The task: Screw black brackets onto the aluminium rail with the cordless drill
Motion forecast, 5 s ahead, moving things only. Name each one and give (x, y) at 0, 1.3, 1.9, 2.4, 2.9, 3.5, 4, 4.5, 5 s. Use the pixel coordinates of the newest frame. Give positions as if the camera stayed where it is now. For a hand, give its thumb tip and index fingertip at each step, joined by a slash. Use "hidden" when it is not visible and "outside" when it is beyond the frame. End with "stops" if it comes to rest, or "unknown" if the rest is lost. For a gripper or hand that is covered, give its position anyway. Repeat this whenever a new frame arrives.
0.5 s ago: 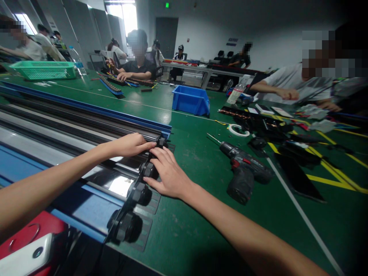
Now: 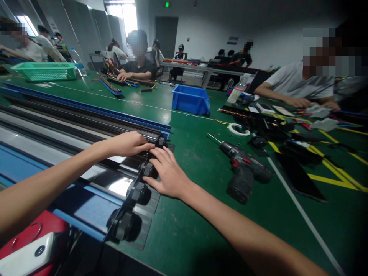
left hand: (153, 147)/(141, 152) (135, 173)/(128, 176) (139, 143)/(130, 149) (146, 124)/(145, 127) (146, 125)/(142, 132) stops
right hand: (144, 180)/(148, 163) (144, 180)/(148, 165) (145, 181)/(148, 163) (182, 146)/(184, 137) (193, 144)/(194, 137) (238, 142)/(239, 140) (239, 145)/(237, 145) (241, 141)/(238, 138) (222, 128)/(218, 127)

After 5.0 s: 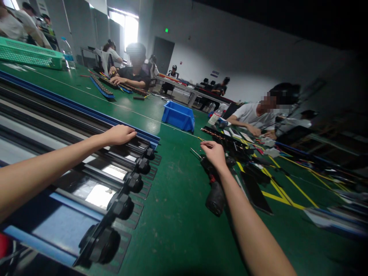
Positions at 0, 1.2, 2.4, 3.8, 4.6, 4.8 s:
right hand: (204, 146)/(201, 145) (192, 140)/(189, 147) (192, 144)/(190, 148) (191, 145)/(190, 148) (239, 161)/(237, 158) (241, 169)/(242, 165)

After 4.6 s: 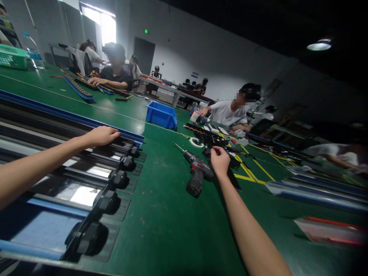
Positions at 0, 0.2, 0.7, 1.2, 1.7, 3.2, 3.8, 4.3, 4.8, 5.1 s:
black bracket with round nut: (208, 153) (208, 153) (210, 153) (216, 144) (157, 141) (149, 144) stops
right hand: (213, 150)/(212, 148) (216, 157)/(217, 154) (208, 152)/(215, 149) (210, 143)/(219, 139) (155, 143)/(161, 130) (151, 150)/(150, 140) stops

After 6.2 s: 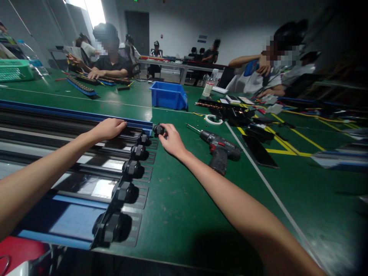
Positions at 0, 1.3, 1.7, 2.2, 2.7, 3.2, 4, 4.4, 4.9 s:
black and red cordless drill: (220, 148) (220, 148) (220, 148) (220, 148) (218, 149) (219, 150) (228, 141) (230, 142) (225, 155)
right hand: (162, 136)/(159, 125) (156, 142)/(154, 126) (156, 141)/(154, 126) (173, 127)/(176, 130) (216, 150)/(223, 163) (216, 152)/(222, 166) (232, 147)/(227, 153) (233, 146)/(224, 147) (234, 146)/(217, 149)

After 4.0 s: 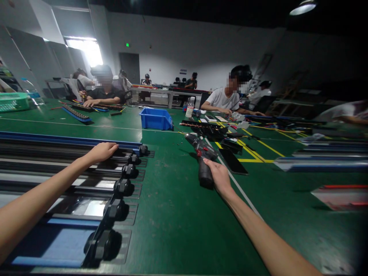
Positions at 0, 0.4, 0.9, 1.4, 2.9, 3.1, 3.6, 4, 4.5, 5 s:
black and red cordless drill: (204, 156) (203, 156) (201, 167) (199, 165) (194, 162) (184, 153) (182, 152) stops
left hand: (119, 146)/(116, 152) (119, 146)/(116, 152) (119, 146)/(116, 152) (119, 146)/(116, 152) (135, 149)/(132, 149) (142, 149)/(136, 151) stops
right hand: (205, 160)/(204, 166) (204, 159)/(198, 161) (205, 159)/(193, 163) (201, 158)/(191, 161) (196, 154)/(186, 159) (186, 146)/(178, 151) (182, 145)/(177, 150) (179, 147)/(176, 152) stops

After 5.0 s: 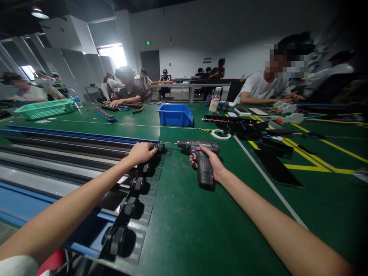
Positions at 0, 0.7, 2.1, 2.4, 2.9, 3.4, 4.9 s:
left hand: (158, 149)/(152, 151) (159, 149)/(153, 152) (158, 149)/(152, 152) (159, 148)/(154, 149) (161, 150)/(158, 148) (158, 144)/(158, 142) (159, 148)/(155, 147)

